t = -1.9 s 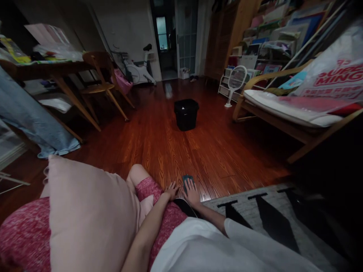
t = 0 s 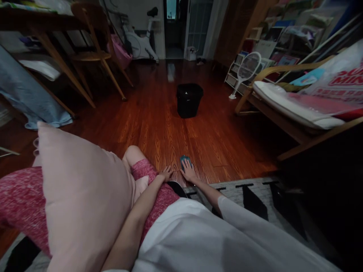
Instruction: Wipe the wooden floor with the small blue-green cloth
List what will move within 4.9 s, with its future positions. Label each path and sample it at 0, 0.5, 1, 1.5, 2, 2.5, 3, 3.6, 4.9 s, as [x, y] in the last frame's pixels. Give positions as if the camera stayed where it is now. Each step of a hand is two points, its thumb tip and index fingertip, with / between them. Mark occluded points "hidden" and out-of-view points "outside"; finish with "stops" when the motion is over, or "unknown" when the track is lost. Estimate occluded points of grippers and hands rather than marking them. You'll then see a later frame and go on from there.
small blue-green cloth: [185, 162] [184, 165] [186, 176] [182, 162] [184, 172] [184, 169] [182, 162] [188, 176] [223, 165]
right hand: [181, 170]/[182, 162] [179, 174]/[180, 166] [181, 184]/[182, 174] [176, 169]/[177, 161] [180, 182]/[180, 172] [181, 181]/[181, 170] [176, 172]/[178, 162] [184, 187]/[184, 176] [214, 166]/[220, 162]

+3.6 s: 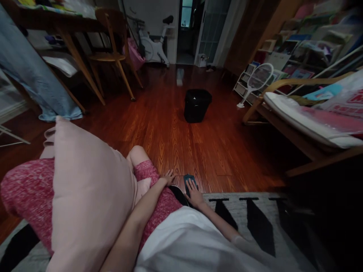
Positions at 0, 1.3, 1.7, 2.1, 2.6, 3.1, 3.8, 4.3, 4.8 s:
small blue-green cloth: [190, 182] [227, 174] [205, 170] [235, 173] [234, 162] [233, 150] [220, 137] [190, 133] [189, 142]
left hand: [176, 186]/[176, 175] [175, 186]/[175, 175] [174, 185]/[175, 173] [175, 186]/[177, 170] [181, 188]/[178, 167] [186, 186]/[183, 164] [188, 185]/[184, 164] stops
right hand: [185, 193]/[186, 181] [217, 174]/[224, 171] [203, 177]/[203, 169] [226, 174]/[233, 171] [225, 163]/[231, 159] [223, 151]/[230, 149] [212, 138]/[218, 135] [186, 139]/[187, 133] [184, 149]/[185, 142]

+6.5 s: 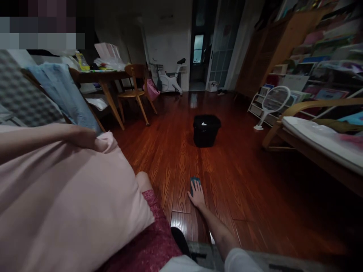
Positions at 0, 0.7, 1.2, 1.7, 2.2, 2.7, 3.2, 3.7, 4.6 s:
small blue-green cloth: [196, 183] [195, 184] [196, 187] [196, 196] [210, 201] [190, 197] [192, 213] [189, 195] [192, 210]
right hand: [188, 191]/[191, 182] [188, 192]/[191, 182] [189, 194]/[192, 186] [190, 203]/[191, 195] [202, 206]/[205, 198] [184, 206]/[185, 195] [185, 227]/[187, 210] [180, 206]/[186, 193] [185, 225]/[188, 208]

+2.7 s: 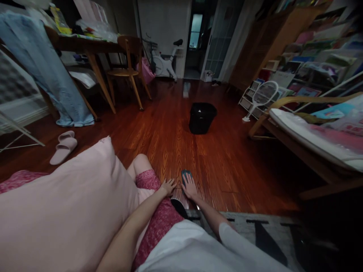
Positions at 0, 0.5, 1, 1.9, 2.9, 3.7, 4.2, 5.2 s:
small blue-green cloth: [186, 177] [188, 189] [186, 175] [188, 187] [193, 185] [192, 179] [185, 191] [184, 170]
right hand: [181, 184]/[182, 176] [181, 201]/[184, 188] [177, 184]/[182, 173] [182, 199]/[185, 185] [186, 196]/[189, 182] [189, 187]/[189, 177] [183, 202]/[182, 191] [179, 178]/[180, 169]

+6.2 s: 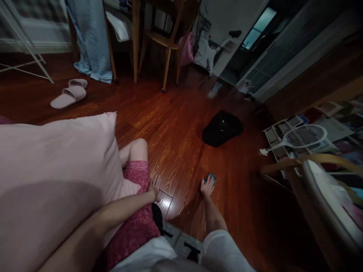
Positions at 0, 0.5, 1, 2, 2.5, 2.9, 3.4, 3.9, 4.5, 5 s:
small blue-green cloth: [210, 180] [183, 192] [204, 196] [173, 197] [177, 181] [188, 198] [172, 195] [198, 198] [205, 207] [181, 199]
right hand: [204, 179]/[209, 175] [175, 197]/[181, 188] [196, 196]/[202, 191] [163, 204]/[169, 193] [167, 185]/[173, 177] [179, 204]/[184, 195] [165, 204]/[170, 193] [187, 198]/[194, 193] [195, 204]/[203, 201] [175, 210]/[178, 198]

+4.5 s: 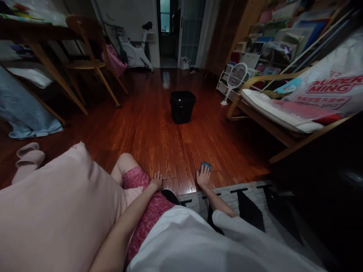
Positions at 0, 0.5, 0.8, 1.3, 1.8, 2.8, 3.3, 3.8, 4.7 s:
small blue-green cloth: [205, 168] [186, 176] [217, 172] [179, 178] [205, 170] [193, 169] [219, 170] [187, 171] [192, 166]
left hand: [165, 188]/[162, 174] [164, 187]/[163, 174] [165, 188]/[162, 175] [163, 188]/[162, 175] [163, 187]/[162, 174] [163, 187]/[161, 174] [162, 186]/[161, 175] [163, 185]/[167, 175] [166, 188]/[172, 177]
right hand: [198, 171]/[202, 165] [186, 186]/[184, 177] [209, 174]/[214, 169] [181, 187]/[177, 179] [197, 173]/[202, 166] [187, 176]/[190, 168] [212, 173]/[216, 167] [183, 179]/[184, 170] [187, 172]/[189, 163]

